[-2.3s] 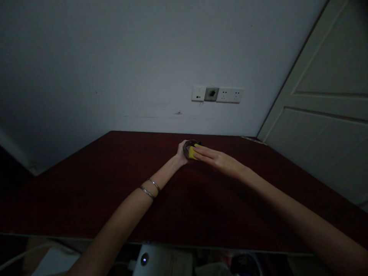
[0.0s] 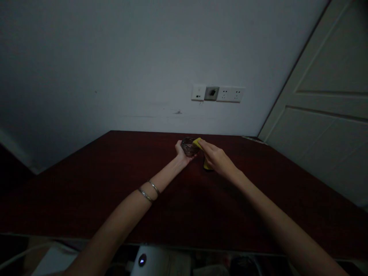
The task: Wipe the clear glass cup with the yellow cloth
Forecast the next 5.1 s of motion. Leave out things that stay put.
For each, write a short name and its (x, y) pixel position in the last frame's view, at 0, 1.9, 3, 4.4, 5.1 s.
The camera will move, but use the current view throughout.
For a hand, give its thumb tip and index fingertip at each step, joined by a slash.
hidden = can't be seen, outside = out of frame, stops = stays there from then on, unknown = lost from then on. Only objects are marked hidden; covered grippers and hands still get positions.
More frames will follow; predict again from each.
clear glass cup: hidden (199, 151) (259, 147) (260, 161) (258, 163)
yellow cloth with black trim: (202, 156) (197, 165) stops
right hand: (205, 152)/(196, 141) (196, 161)/(203, 142) (262, 157)/(260, 138) (265, 170)/(258, 155) (264, 174)/(259, 153)

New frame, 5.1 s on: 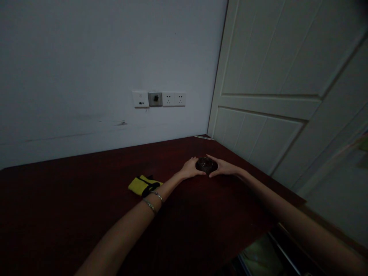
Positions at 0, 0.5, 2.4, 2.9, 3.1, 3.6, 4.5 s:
left hand: (206, 176)/(202, 160) (183, 170)/(173, 153) unknown
right hand: (210, 176)/(204, 155) (188, 171)/(188, 148) (152, 179)/(153, 173) (160, 167)/(156, 160) (189, 153)/(183, 145) (212, 177)/(214, 155) (206, 173)/(207, 155)

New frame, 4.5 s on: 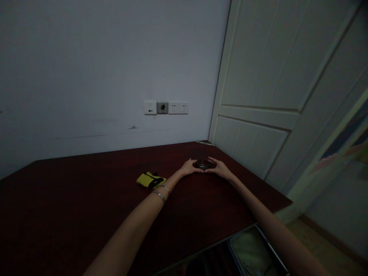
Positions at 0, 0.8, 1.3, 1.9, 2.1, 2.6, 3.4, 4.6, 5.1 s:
clear glass cup: (204, 164) (122, 163) (66, 190) (60, 199) (60, 200) (59, 201) hidden (63, 201) (63, 201)
yellow cloth with black trim: (151, 181) (151, 181) (151, 181) (151, 181) (151, 181) (151, 181) hidden (148, 177) (104, 186)
left hand: (203, 172)/(200, 161) (113, 175)/(118, 158) (50, 208)/(63, 184) (44, 218)/(59, 193) (43, 220)/(58, 194) (44, 221)/(59, 196) (62, 209)/(73, 179) (135, 168)/(138, 169) (59, 172)/(71, 168)
right hand: (205, 171)/(206, 156) (116, 173)/(126, 153) (52, 206)/(71, 177) (48, 215)/(66, 185) (48, 217)/(66, 186) (45, 218)/(65, 189) (135, 185)/(130, 175) (153, 197)/(149, 178) (112, 193)/(108, 189)

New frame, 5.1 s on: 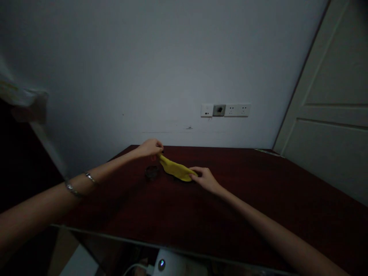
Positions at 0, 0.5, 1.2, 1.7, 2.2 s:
yellow cloth with black trim: (177, 169) (146, 186) (150, 184) (154, 178) (153, 176)
left hand: (161, 152)/(164, 151) (138, 173)/(136, 171) (131, 183)/(134, 180) (136, 175)/(137, 174) (141, 170)/(143, 166)
right hand: (190, 175)/(185, 171) (161, 186)/(157, 184) (161, 187)/(160, 182) (169, 174)/(165, 173) (162, 168)/(159, 165)

